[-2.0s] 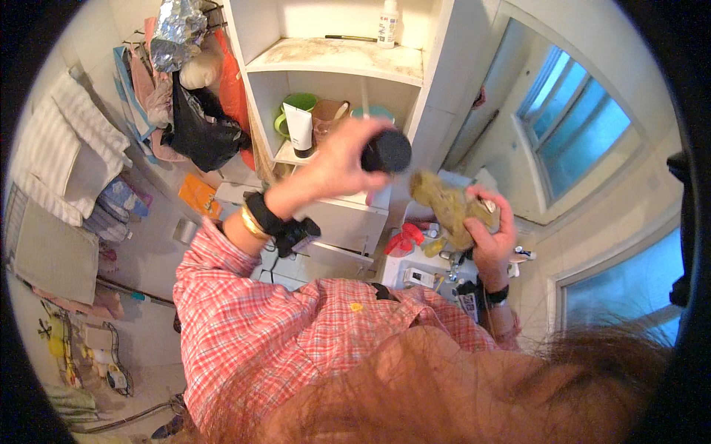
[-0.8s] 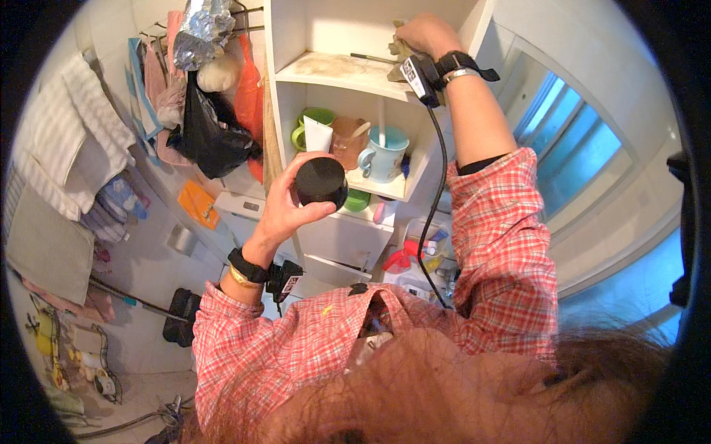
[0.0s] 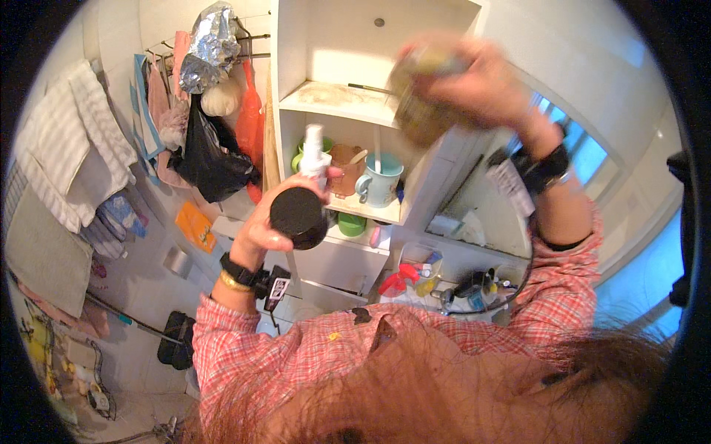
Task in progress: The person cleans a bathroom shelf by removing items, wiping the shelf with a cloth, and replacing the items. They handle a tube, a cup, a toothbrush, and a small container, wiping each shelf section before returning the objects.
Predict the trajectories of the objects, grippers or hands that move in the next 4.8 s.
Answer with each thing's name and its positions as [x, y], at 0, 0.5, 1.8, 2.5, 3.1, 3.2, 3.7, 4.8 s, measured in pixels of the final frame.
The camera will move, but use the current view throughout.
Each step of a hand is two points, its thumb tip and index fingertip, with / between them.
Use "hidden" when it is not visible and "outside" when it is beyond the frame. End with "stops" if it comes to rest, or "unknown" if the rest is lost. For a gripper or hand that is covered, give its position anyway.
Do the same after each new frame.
round black jar: [299, 216] [237, 284] [226, 319] [240, 317] [229, 324] [225, 307] [251, 251] [261, 262]
olive-green cleaning cloth: [424, 94] hidden hidden [412, 17] [339, 56] [313, 116] [302, 242] [301, 259]
small white spray bottle: [314, 155] [220, 235] [202, 276] [225, 274] [214, 278] [214, 253] [249, 202] [267, 214]
thin black cosmetic pencil: [370, 88] [370, 88] [370, 88] [370, 88] [370, 88] hidden hidden [417, 125]
left hand: [286, 249]/[322, 196] [240, 304]/[242, 261] [234, 335]/[229, 300] [245, 334]/[242, 297] [226, 340]/[233, 300] [221, 330]/[230, 280] [223, 272]/[253, 221] [243, 276]/[267, 234]
right hand: [426, 82]/[404, 52] outside outside outside [335, 50]/[321, 44] [308, 106]/[290, 94] [344, 99]/[346, 95] [420, 130]/[410, 127]

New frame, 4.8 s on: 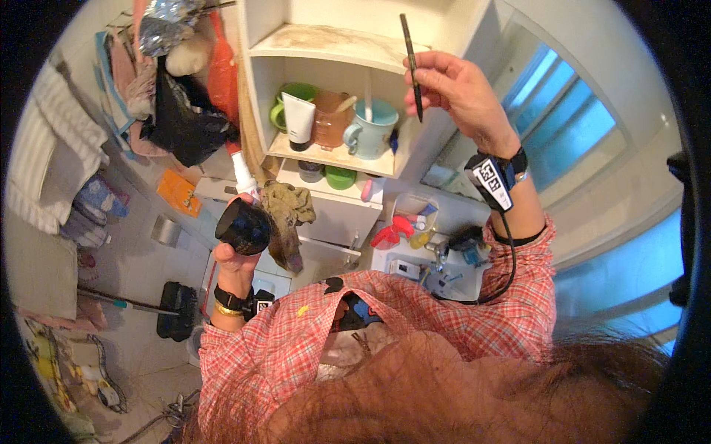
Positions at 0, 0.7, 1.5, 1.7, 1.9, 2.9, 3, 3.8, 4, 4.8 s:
round black jar: [243, 228] [298, 245] [293, 246] [307, 232] [323, 222] [222, 270] [222, 271] [217, 288] [206, 310] [214, 291]
olive-green cleaning cloth: [287, 220] [335, 247] [332, 242] [346, 221] [370, 199] [295, 16] [300, 17] [314, 18] [407, 43] [325, 7]
small white spray bottle: [243, 175] [317, 210] [306, 206] [320, 185] [340, 168] [202, 229] [204, 230] [197, 252] [182, 277] [193, 257]
left hand: [226, 247]/[248, 195] [286, 254]/[296, 229] [283, 256]/[294, 222] [291, 250]/[314, 208] [305, 243]/[333, 193] [218, 295]/[217, 242] [218, 297]/[218, 243] [216, 310]/[214, 264] [205, 327]/[200, 282] [213, 309]/[212, 266]
right hand: [416, 72]/[404, 69] [448, 299]/[445, 295] [427, 219]/[426, 216] [391, 242]/[386, 214] [359, 225]/[356, 179] [291, 22]/[285, 16] [312, 25]/[295, 16] [326, 15]/[329, 12] [393, 22]/[401, 17] [321, 11]/[308, 4]

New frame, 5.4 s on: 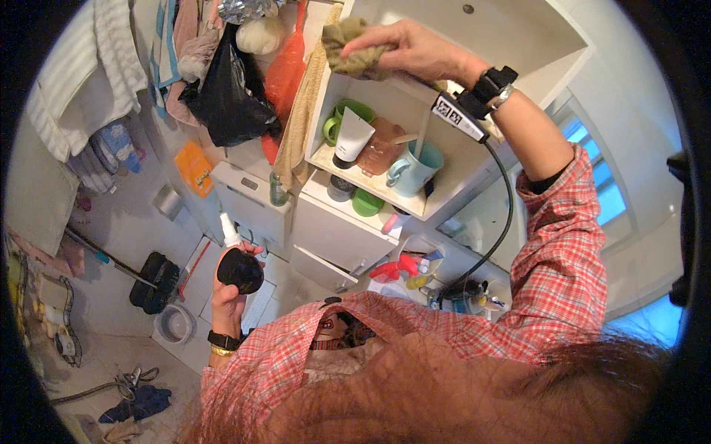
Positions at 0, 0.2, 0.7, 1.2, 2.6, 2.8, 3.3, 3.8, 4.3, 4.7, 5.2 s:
round black jar: [240, 271] [245, 277] [238, 282] [248, 278] [243, 272] [243, 274] [248, 273] [240, 277] [234, 271] [253, 263] [307, 199]
olive-green cleaning cloth: [353, 50] [390, 36] [454, 89] [405, 54] [455, 112] [418, 93] [410, 110] [431, 134] [487, 130] [453, 130] [456, 144]
small white spray bottle: [230, 231] [235, 237] [225, 244] [237, 239] [233, 235] [233, 235] [238, 234] [230, 239] [222, 234] [245, 223] [308, 144]
left hand: [234, 288]/[243, 246] [240, 291]/[249, 250] [235, 297]/[241, 256] [242, 293]/[249, 253] [239, 288]/[248, 248] [238, 290]/[248, 250] [242, 291]/[251, 249] [236, 293]/[245, 253] [231, 286]/[238, 248] [249, 278]/[259, 238] [303, 221]/[318, 167]
right hand: [383, 54]/[352, 46] [396, 38]/[372, 24] [470, 101]/[443, 85] [426, 57]/[399, 55] [543, 76]/[527, 77] [465, 45]/[472, 31] [416, 76]/[431, 75] [442, 96]/[472, 103] [515, 96]/[508, 75] [465, 97]/[462, 95] [489, 142]/[471, 130]

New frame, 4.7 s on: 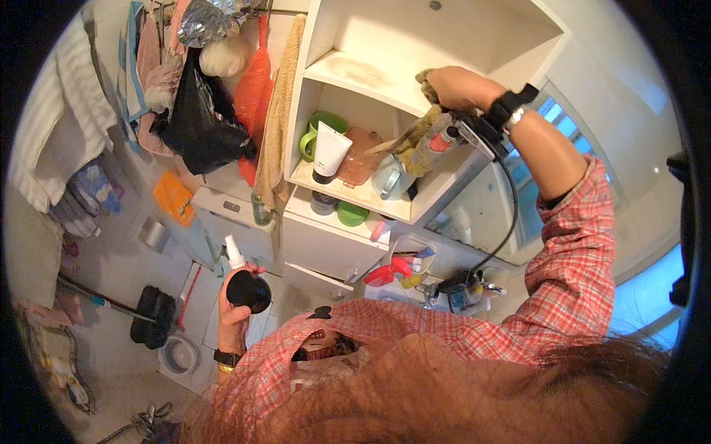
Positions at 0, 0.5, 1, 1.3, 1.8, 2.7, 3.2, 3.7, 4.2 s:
round black jar: [248, 292] [294, 224] [438, 78] [457, 87] [452, 90] [469, 94] stops
olive-green cleaning cloth: [431, 131] [438, 151] [472, 267] [467, 275] [448, 279] [472, 210] [272, 74] [373, 14] [408, 20]
small white spray bottle: [234, 253] [288, 168] [417, 42] [433, 54] [438, 50] [437, 60] stops
left hand: [247, 308]/[250, 266] [292, 250]/[299, 189] [450, 103]/[424, 64] [467, 110]/[439, 67] [476, 101]/[427, 77] [467, 220]/[472, 150] [260, 15]/[263, 7] outside outside
right hand: [440, 96]/[436, 94] [471, 145]/[452, 135] [493, 273]/[483, 262] [488, 283]/[480, 271] [471, 278]/[460, 265] [481, 219]/[491, 185] [481, 136]/[518, 107] [475, 111]/[517, 91] [471, 112]/[512, 93]

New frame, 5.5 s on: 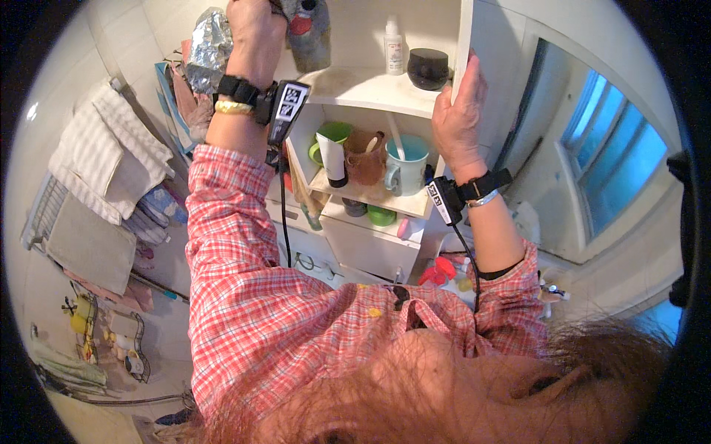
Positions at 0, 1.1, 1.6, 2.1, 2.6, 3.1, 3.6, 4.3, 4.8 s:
olive-green cleaning cloth: [308, 31] [433, 37] [411, 42] [376, 45] [236, 37] [310, 56] [310, 60] [270, 70] [285, 59]
left hand: outside outside outside outside outside outside [308, 37]/[302, 28] [272, 29]/[266, 27] [294, 26]/[287, 25]

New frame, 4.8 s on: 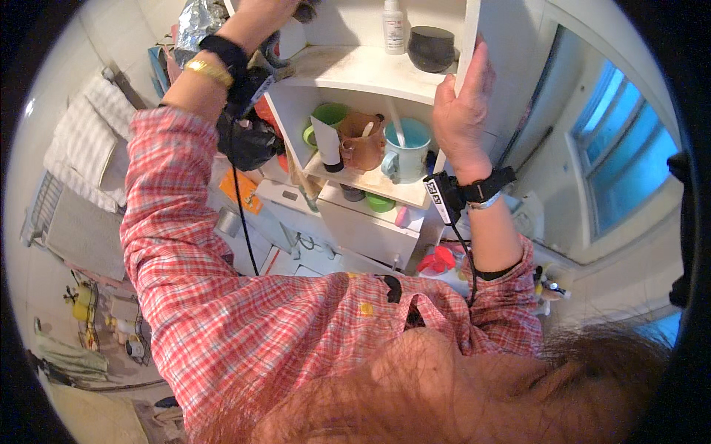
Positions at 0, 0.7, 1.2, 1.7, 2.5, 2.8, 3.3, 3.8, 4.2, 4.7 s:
round black jar: [431, 49] [431, 49] [431, 49] [431, 49] [431, 49] [431, 49] [359, 45] [306, 50] [298, 47] [298, 47]
olive-green cleaning cloth: [278, 39] [268, 95] [301, 51] [264, 145] [264, 231] [262, 234] [267, 227] [269, 200] [259, 139] [405, 27]
small white spray bottle: [393, 27] [393, 27] [393, 27] [393, 27] [287, 40] [269, 42] [218, 49] stops
left hand: [287, 5]/[280, 3] [256, 49]/[272, 40] [306, 47]/[304, 44] [240, 122]/[260, 103] [248, 215]/[257, 200] [245, 221]/[257, 205] [256, 212]/[260, 198] [254, 180]/[260, 162] [262, 151]/[277, 126] [306, 91]/[275, 65]
right hand: [446, 77]/[482, 42] [434, 70]/[465, 39] [444, 74]/[471, 42] [413, 54]/[415, 12] outside/[312, 0] [307, 13]/outside [412, 41]/[432, 30] [287, 50]/[323, 27] [286, 180]/[238, 146] outside

